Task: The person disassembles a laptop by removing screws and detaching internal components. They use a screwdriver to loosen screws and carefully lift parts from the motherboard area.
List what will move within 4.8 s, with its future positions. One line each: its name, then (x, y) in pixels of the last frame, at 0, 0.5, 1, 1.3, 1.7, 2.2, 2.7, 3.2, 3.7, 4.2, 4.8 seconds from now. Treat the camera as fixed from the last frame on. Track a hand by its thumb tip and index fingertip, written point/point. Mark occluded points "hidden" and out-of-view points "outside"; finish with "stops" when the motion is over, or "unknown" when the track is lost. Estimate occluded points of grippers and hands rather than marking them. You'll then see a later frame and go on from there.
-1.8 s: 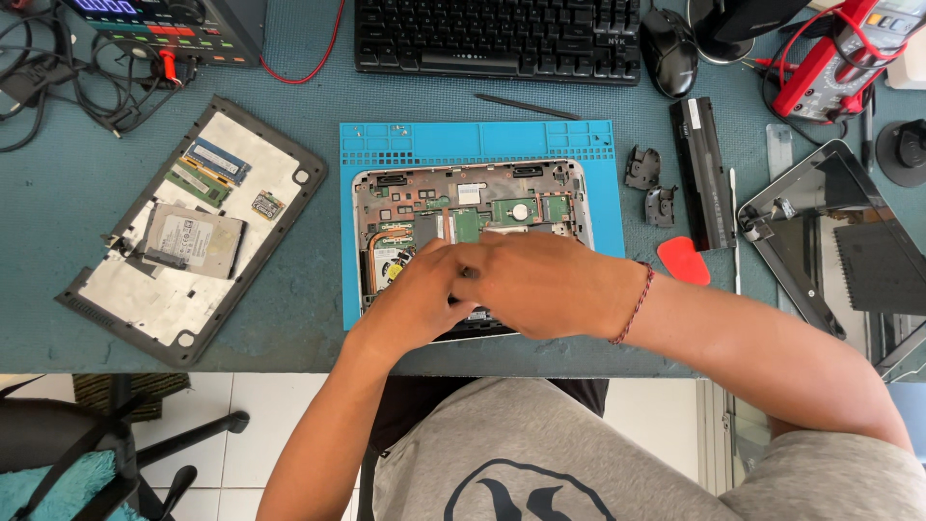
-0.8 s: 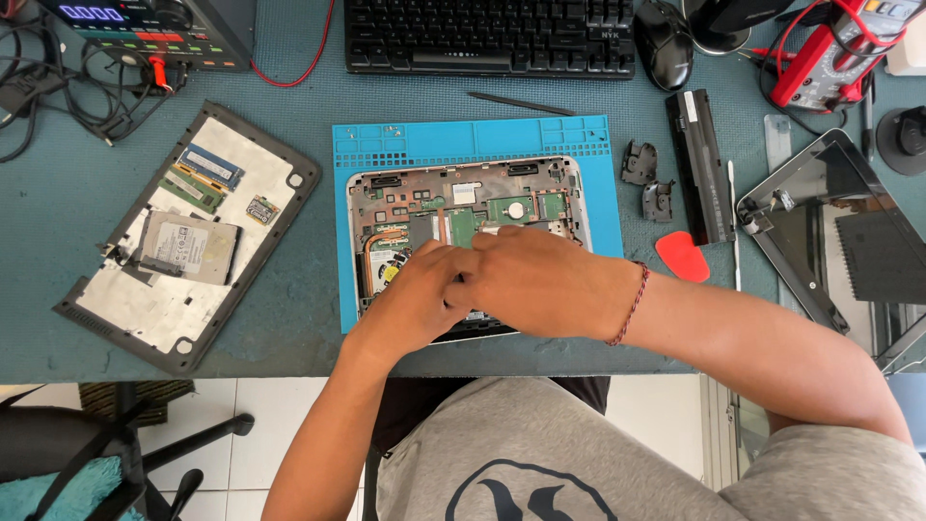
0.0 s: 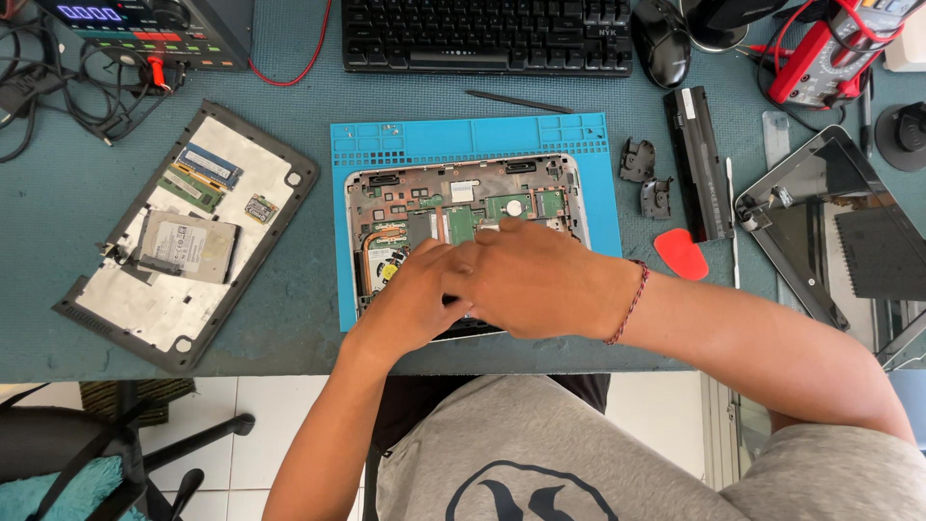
black and red precision screwdriver: hidden hidden hidden hidden hidden hidden (488, 271) (537, 244) (534, 241) (540, 231) (546, 225)
left hand: (471, 295)/(471, 297) (469, 290)/(474, 282) (464, 290)/(462, 293) (465, 291)/(468, 291) (471, 297)/(473, 285) (470, 299)/(483, 283) (469, 301)/(475, 278) (474, 280)/(478, 255) (478, 262)/(483, 254) (488, 250)/(486, 241) (490, 240)/(491, 230)
right hand: (475, 305)/(464, 288) (501, 297)/(468, 295) (493, 304)/(467, 292) (496, 294)/(470, 292) (493, 289)/(481, 277) (498, 287)/(481, 279) (494, 280)/(483, 265) (552, 234)/(542, 224) (554, 221)/(547, 222) (561, 216)/(552, 216) (566, 213)/(557, 214)

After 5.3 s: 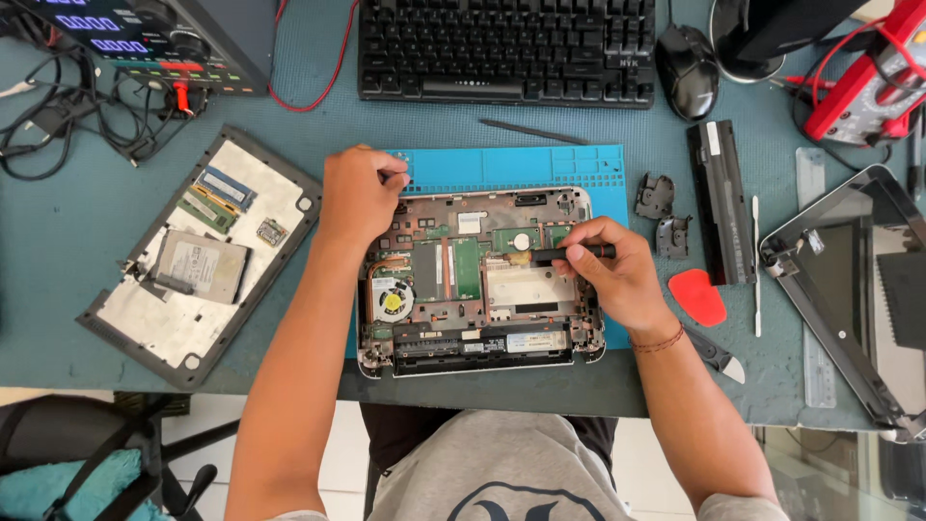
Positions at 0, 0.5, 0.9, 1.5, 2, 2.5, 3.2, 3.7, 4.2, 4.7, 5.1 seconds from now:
black and red precision screwdriver: (556, 255) (551, 256) (551, 256) (560, 256) (647, 289) (661, 307) (629, 299) (630, 297) (630, 295) hidden hidden
left hand: (402, 181)/(407, 173) (396, 183)/(404, 174) (393, 185)/(400, 186) (511, 259)/(521, 244) (598, 312)/(605, 307) (606, 314)/(617, 313) (595, 315)/(603, 319) (595, 315)/(600, 317) (594, 312)/(601, 315) (597, 313)/(605, 320) (588, 316)/(589, 325)
right hand: (573, 247)/(566, 245) (565, 249)/(562, 245) (562, 250)/(558, 246) (568, 252)/(572, 241) (644, 288)/(670, 266) (661, 305)/(674, 290) (620, 295)/(627, 296) (622, 292)/(630, 302) (622, 286)/(630, 295) (624, 297)/(642, 320) (613, 293)/(636, 313)

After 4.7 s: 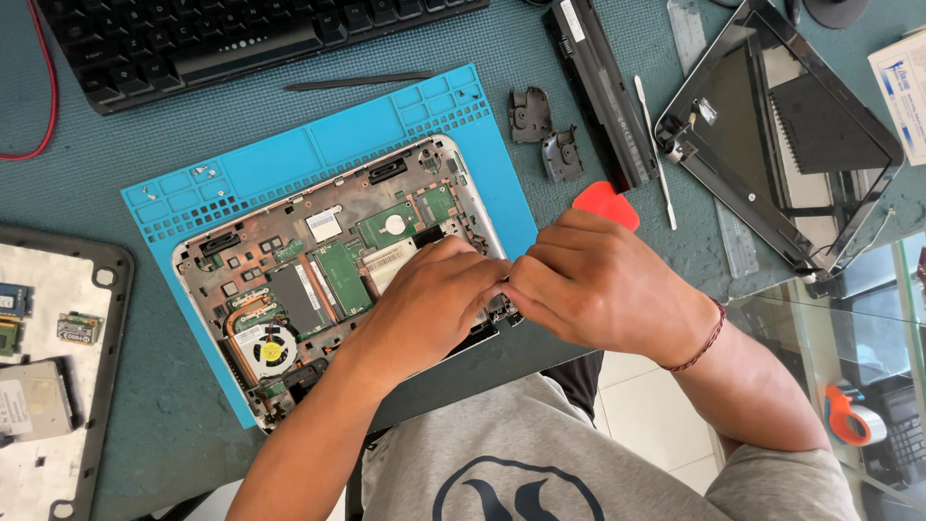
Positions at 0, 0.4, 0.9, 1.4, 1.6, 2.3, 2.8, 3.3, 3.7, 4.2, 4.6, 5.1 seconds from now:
left hand: (499, 284)/(510, 286) (492, 288)/(496, 297) (485, 291)/(486, 306) (478, 291)/(487, 300) (479, 293)/(487, 290) (481, 296)/(488, 280) (488, 297)/(486, 282) stops
right hand: (513, 273)/(541, 290) (499, 273)/(532, 286) (497, 290)/(522, 295) (495, 310)/(512, 303) (496, 297)/(507, 291) (532, 304)/(510, 300) (533, 303)/(518, 306) (523, 302)/(521, 297) (512, 299)/(512, 297) (528, 296)/(515, 297) (523, 302)/(521, 303) (526, 299)/(511, 299)

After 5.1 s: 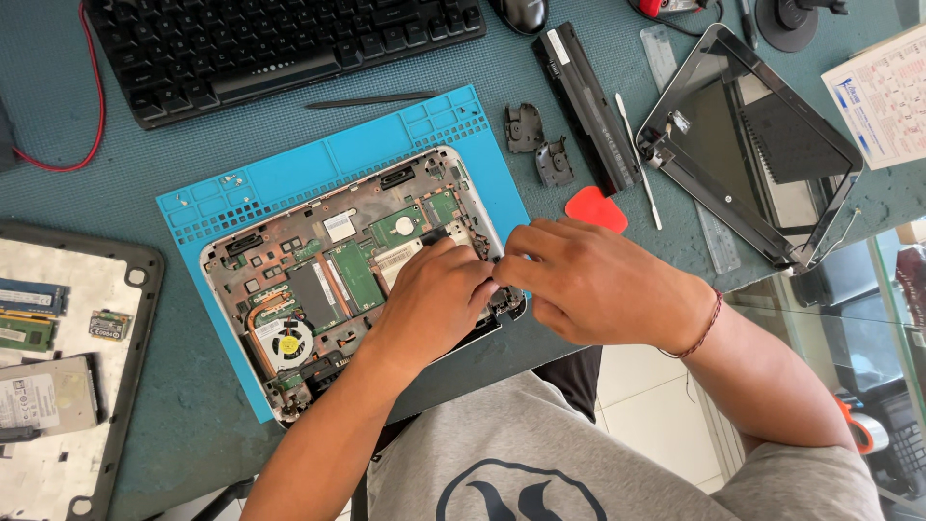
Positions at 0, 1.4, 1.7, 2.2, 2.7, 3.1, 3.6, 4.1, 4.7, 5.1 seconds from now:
black and red precision screwdriver: hidden hidden hidden (554, 248) (549, 259) hidden hidden hidden (526, 271) (536, 261)
right hand: (525, 284)/(512, 284) (523, 287)/(512, 288) (506, 280)/(513, 275) (560, 237)/(569, 220) (550, 248)/(555, 243) (504, 264)/(523, 274) (514, 287)/(524, 295) (498, 287)/(515, 279) (517, 276)/(516, 262) (517, 265)/(516, 246)

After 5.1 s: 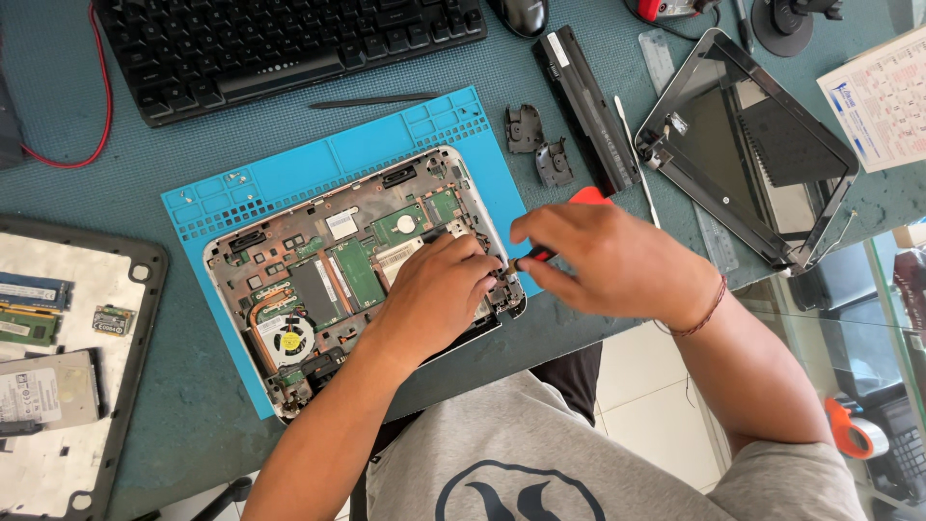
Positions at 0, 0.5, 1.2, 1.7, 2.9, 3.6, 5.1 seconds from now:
black and red precision screwdriver: (537, 256) (554, 207) (531, 189) (530, 196) (530, 189) (440, 150) (508, 173)
left hand: (492, 282)/(492, 272) (489, 263)/(485, 250) (462, 228)/(467, 219) (460, 225)/(465, 216) (470, 227)/(474, 224) (333, 211)/(344, 206) (267, 276)/(272, 272)
right hand: (518, 260)/(517, 241) (558, 188)/(566, 177) (542, 189)/(554, 164) (544, 202)/(566, 189) (548, 178)/(554, 141) (457, 124)/(465, 104) (493, 135)/(479, 116)

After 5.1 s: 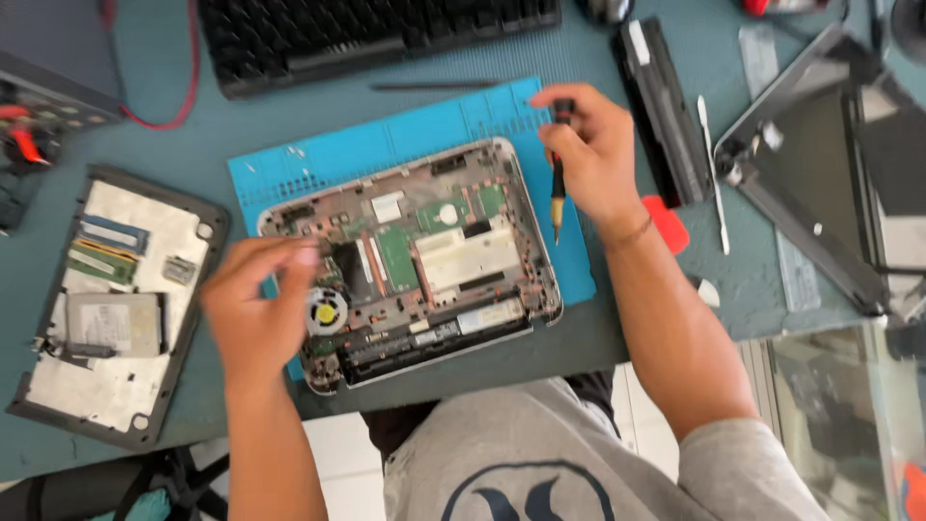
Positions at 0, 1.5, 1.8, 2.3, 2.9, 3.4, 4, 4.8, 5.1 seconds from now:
black and red precision screwdriver: (558, 171) (510, 204) (533, 237) (604, 272) (589, 306) (577, 309) hidden hidden hidden
left hand: (306, 249)/(312, 245) (291, 291)/(294, 298) (394, 317)/(393, 314) (558, 295)/(560, 285) (549, 330)/(571, 281) (545, 326)/(567, 295) (545, 325)/(558, 303) (542, 317)/(538, 308) (543, 314)/(540, 307)
right hand: (547, 130)/(534, 108) (502, 152)/(525, 152) (515, 228)/(553, 197) (575, 270)/(602, 265) (562, 302)/(588, 301) (552, 306)/(579, 307) (549, 316)/(577, 328) (561, 336)/(566, 355) (554, 308)/(584, 316)

